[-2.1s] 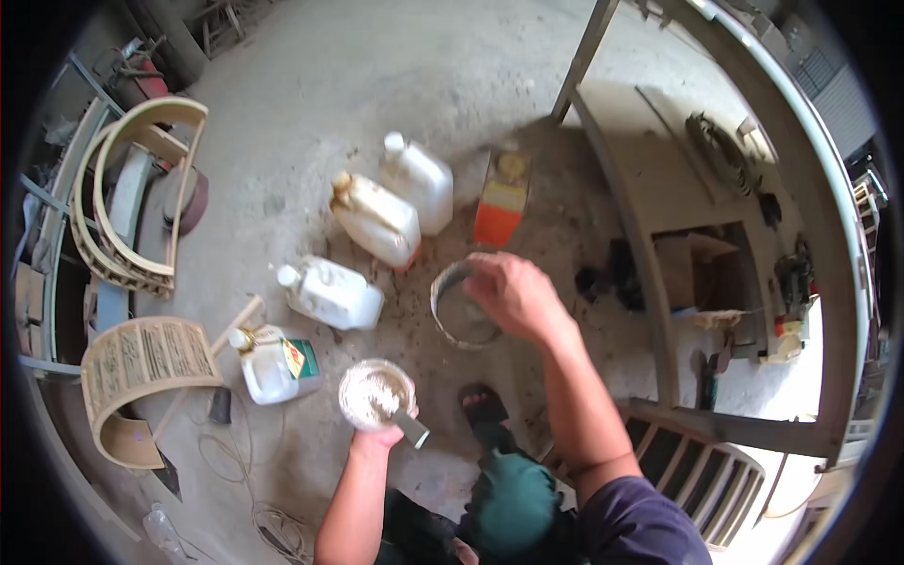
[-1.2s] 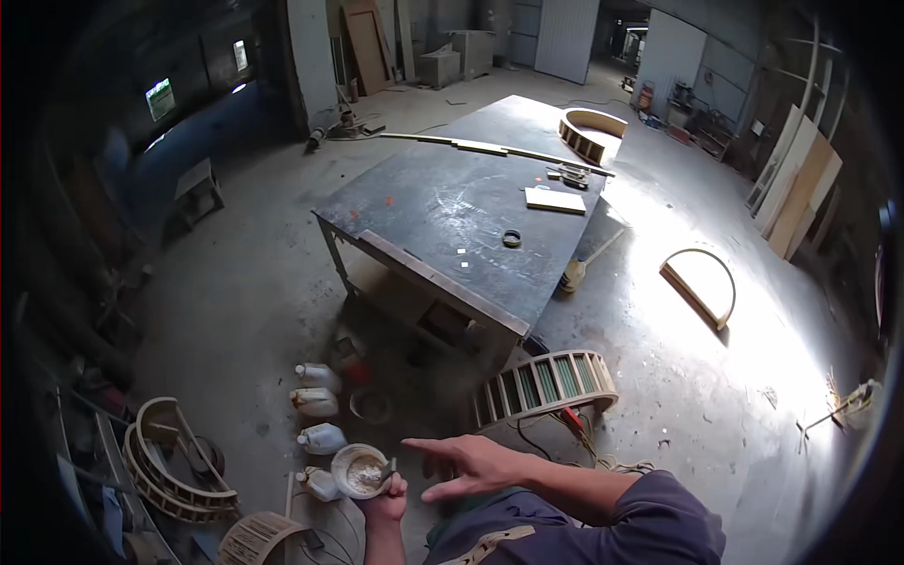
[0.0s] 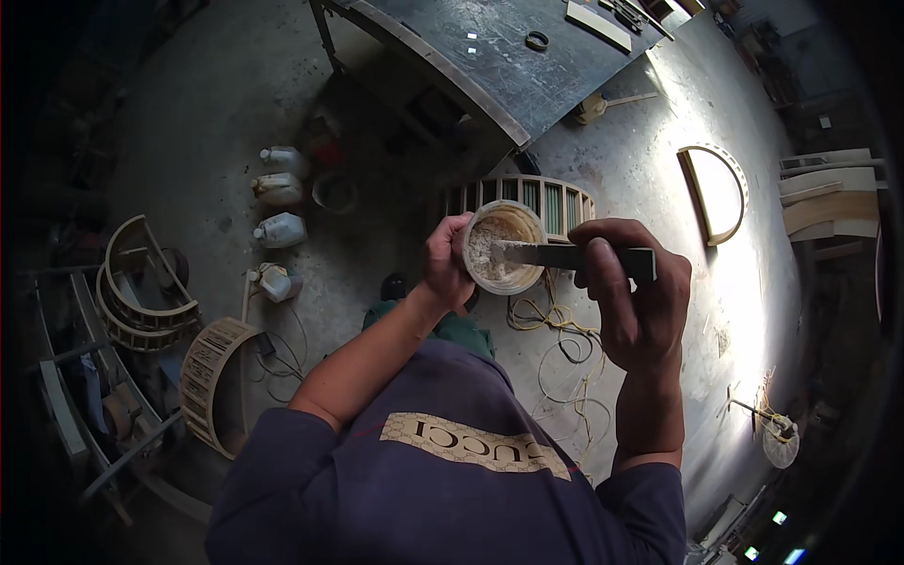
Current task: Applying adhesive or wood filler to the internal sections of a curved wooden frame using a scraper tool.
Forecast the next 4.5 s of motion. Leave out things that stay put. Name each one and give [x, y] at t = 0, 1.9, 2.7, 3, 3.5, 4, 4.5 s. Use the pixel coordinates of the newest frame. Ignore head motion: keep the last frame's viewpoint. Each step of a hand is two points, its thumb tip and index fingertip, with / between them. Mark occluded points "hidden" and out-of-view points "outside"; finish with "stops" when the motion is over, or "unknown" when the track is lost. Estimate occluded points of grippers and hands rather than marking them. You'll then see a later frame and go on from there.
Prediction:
translucent plastic cup of filler paste: [501, 247] [505, 221] [493, 224] [489, 242] [483, 253] [486, 249] [481, 237]
flat dark metal scraper: [568, 257] [546, 208] [513, 219] [493, 243] [515, 239] [535, 261] [547, 256]
left hand: [466, 216]/[489, 219] [467, 191]/[478, 206] [460, 196]/[473, 212] [462, 208]/[478, 226] [457, 220]/[473, 244] [449, 221]/[464, 232] [445, 207]/[458, 217]
right hand: [591, 244]/[580, 238] [580, 179]/[563, 186] [534, 217]/[529, 199] [513, 286]/[489, 242] [534, 251]/[518, 234] [547, 250]/[531, 254] [580, 244]/[560, 244]

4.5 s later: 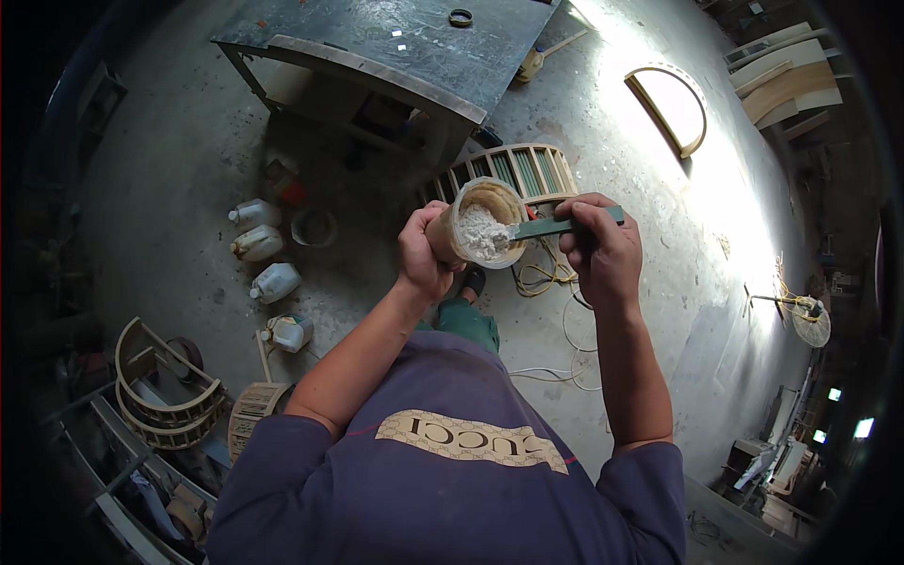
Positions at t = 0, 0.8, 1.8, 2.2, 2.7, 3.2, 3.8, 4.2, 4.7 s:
translucent plastic cup of filler paste: [480, 226] [476, 217] [480, 223] [486, 230] [495, 234] [493, 243] [492, 233] [490, 222] [492, 223]
flat dark metal scraper: [554, 226] [572, 186] [578, 195] [518, 230] [524, 244] [524, 226] [552, 228] [567, 211] [576, 197]
left hand: [436, 209]/[452, 215] [433, 196]/[475, 184] [441, 205]/[482, 192] [447, 199]/[470, 196] [458, 209]/[484, 217] [460, 210]/[489, 229] [451, 212]/[466, 219] [445, 205]/[462, 210] [449, 200]/[472, 204]
right hand: [581, 205]/[562, 211] [624, 153]/[598, 162] [638, 169]/[611, 169] [528, 209]/[523, 215] [557, 276]/[543, 241] [549, 239]/[525, 224] [571, 203]/[549, 216] [601, 184]/[576, 191] [629, 163]/[598, 170]

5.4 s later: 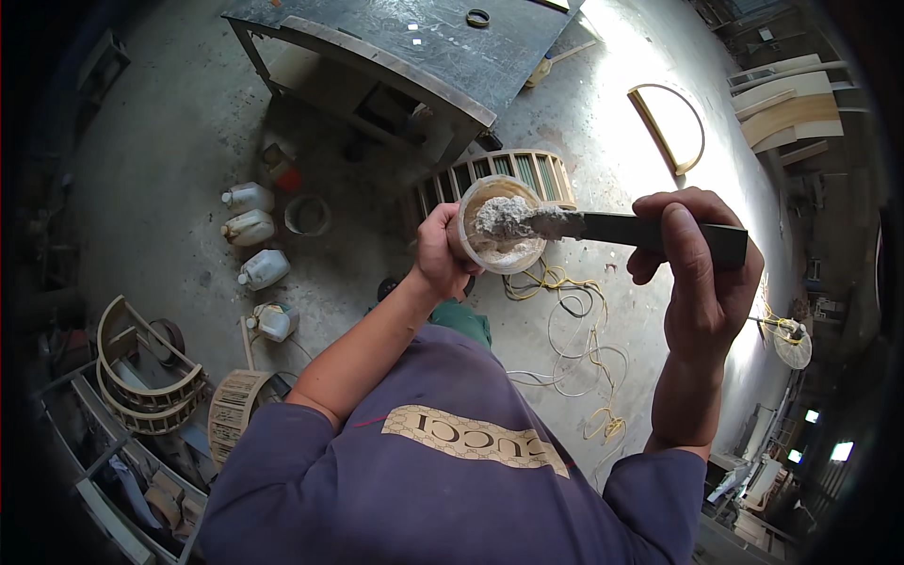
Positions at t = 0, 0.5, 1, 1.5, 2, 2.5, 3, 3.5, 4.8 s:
translucent plastic cup of filler paste: [499, 226] [497, 228] [501, 232] [497, 225] [502, 244] [500, 251] [493, 243] stops
flat dark metal scraper: [616, 229] [625, 235] [553, 250] [562, 260] [539, 247] [574, 247] [557, 241] [591, 234] [535, 229]
left hand: [456, 200]/[485, 209] [452, 201]/[485, 213] [459, 198]/[490, 197] [458, 208]/[484, 219] [463, 213]/[482, 223] [463, 219]/[499, 235] [447, 217]/[466, 223] [445, 215]/[460, 217] [466, 204]/[513, 217]
right hand: [678, 209]/[642, 206] [694, 217]/[659, 213] [565, 234]/[558, 236] [581, 288]/[578, 266] [541, 247]/[539, 242] [587, 250]/[583, 234] [576, 212]/[555, 233] [630, 204]/[601, 216] [560, 242]/[558, 233]

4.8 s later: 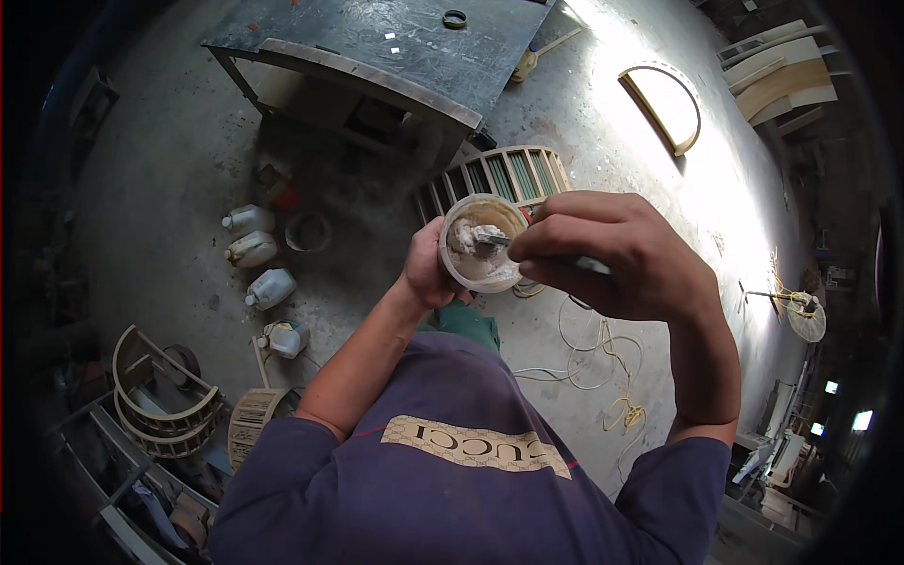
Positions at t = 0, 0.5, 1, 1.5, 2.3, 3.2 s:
translucent plastic cup of filler paste: [483, 244] [478, 235] [418, 202] [444, 225] [504, 255] [507, 258]
flat dark metal scraper: [504, 243] [537, 233] [542, 209] [567, 235] [586, 263] [552, 254]
left hand: [450, 214]/[499, 223] [437, 212]/[455, 215] [401, 197]/[427, 180] [428, 195]/[469, 184] [465, 217]/[516, 220] [467, 218]/[488, 222]
right hand: [532, 255]/[529, 246] [553, 204]/[534, 224] [569, 180]/[549, 200] [567, 219]/[563, 220] [597, 273]/[597, 249] [550, 257]/[561, 256]

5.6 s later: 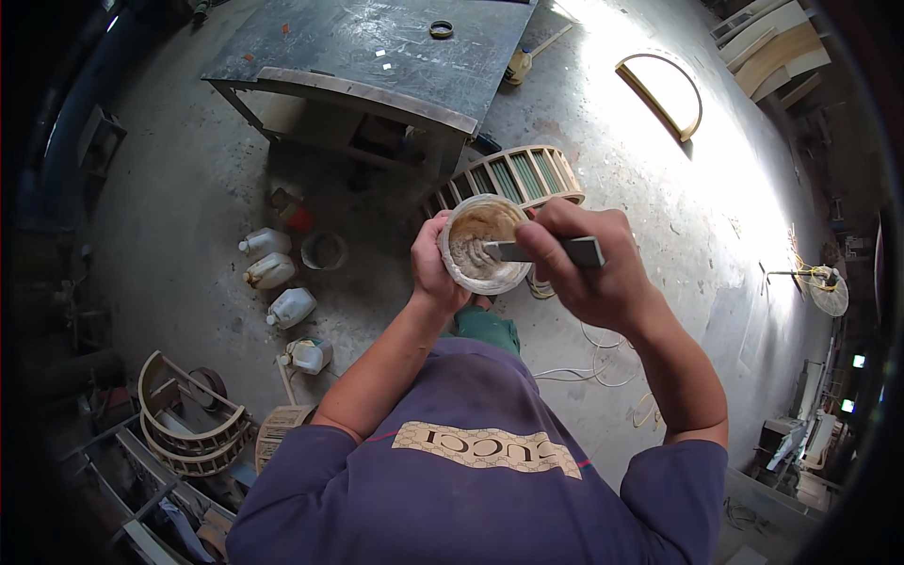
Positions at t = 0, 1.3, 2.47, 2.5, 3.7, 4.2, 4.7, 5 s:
translucent plastic cup of filler paste: [486, 246] [488, 218] [513, 231] [509, 234] [515, 233] [516, 229] [515, 228] [503, 231]
flat dark metal scraper: [525, 251] [536, 215] [530, 210] [521, 212] [533, 222] [556, 211] [545, 223] [544, 240]
left hand: [447, 216]/[468, 212] [446, 208]/[465, 213] [467, 207]/[481, 210] [472, 205]/[487, 207] [474, 217]/[486, 226] [466, 204]/[488, 214] [474, 220]/[487, 234] [453, 215]/[472, 228]
right hand: [524, 231]/[534, 249] [622, 146]/[562, 158] [629, 141]/[606, 229] [626, 139]/[600, 228] [625, 138]/[614, 218] [653, 147]/[630, 199] [648, 140]/[632, 216] [636, 145]/[629, 224]

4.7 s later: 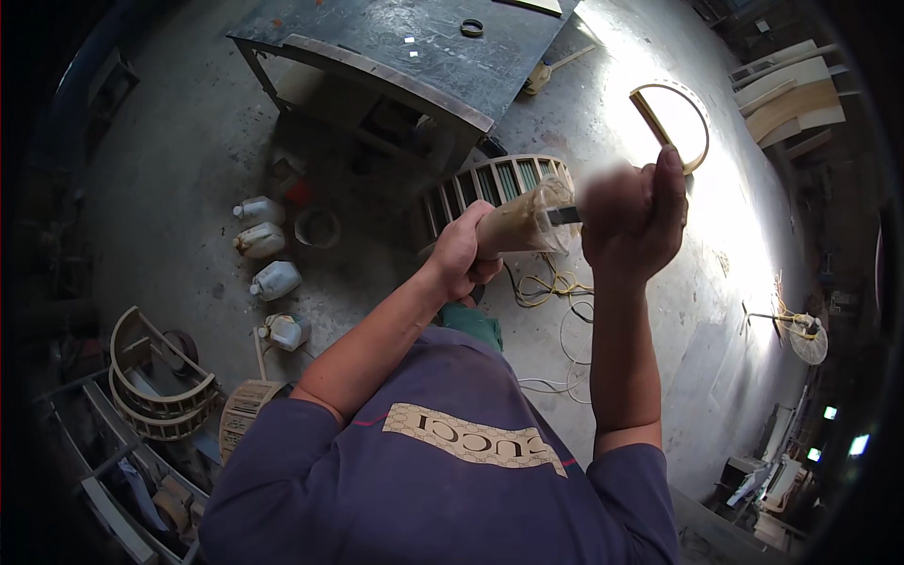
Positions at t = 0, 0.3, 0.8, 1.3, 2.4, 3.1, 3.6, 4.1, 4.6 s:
translucent plastic cup of filler paste: [525, 223] [514, 224] [522, 225] [515, 235] [465, 232] [508, 229] [499, 257] [516, 230] [521, 229]
flat dark metal scraper: [568, 215] [565, 230] [568, 216] [549, 214] hidden [584, 218] [579, 230] [560, 216] [570, 234]
left hand: [487, 209]/[498, 225] [468, 201]/[486, 216] [480, 203]/[497, 220] [484, 210]/[507, 221] [450, 212]/[475, 227] [467, 195]/[499, 204] [495, 215]/[517, 232] [477, 200]/[484, 215] [465, 193]/[486, 195]
right hand: [672, 154]/[648, 220] [661, 158]/[646, 227] [663, 151]/[639, 224] [641, 166]/[620, 237] [580, 166]/[567, 231] [675, 172]/[655, 245] [658, 268]/[651, 283] [645, 179]/[631, 237] [650, 203]/[635, 239]

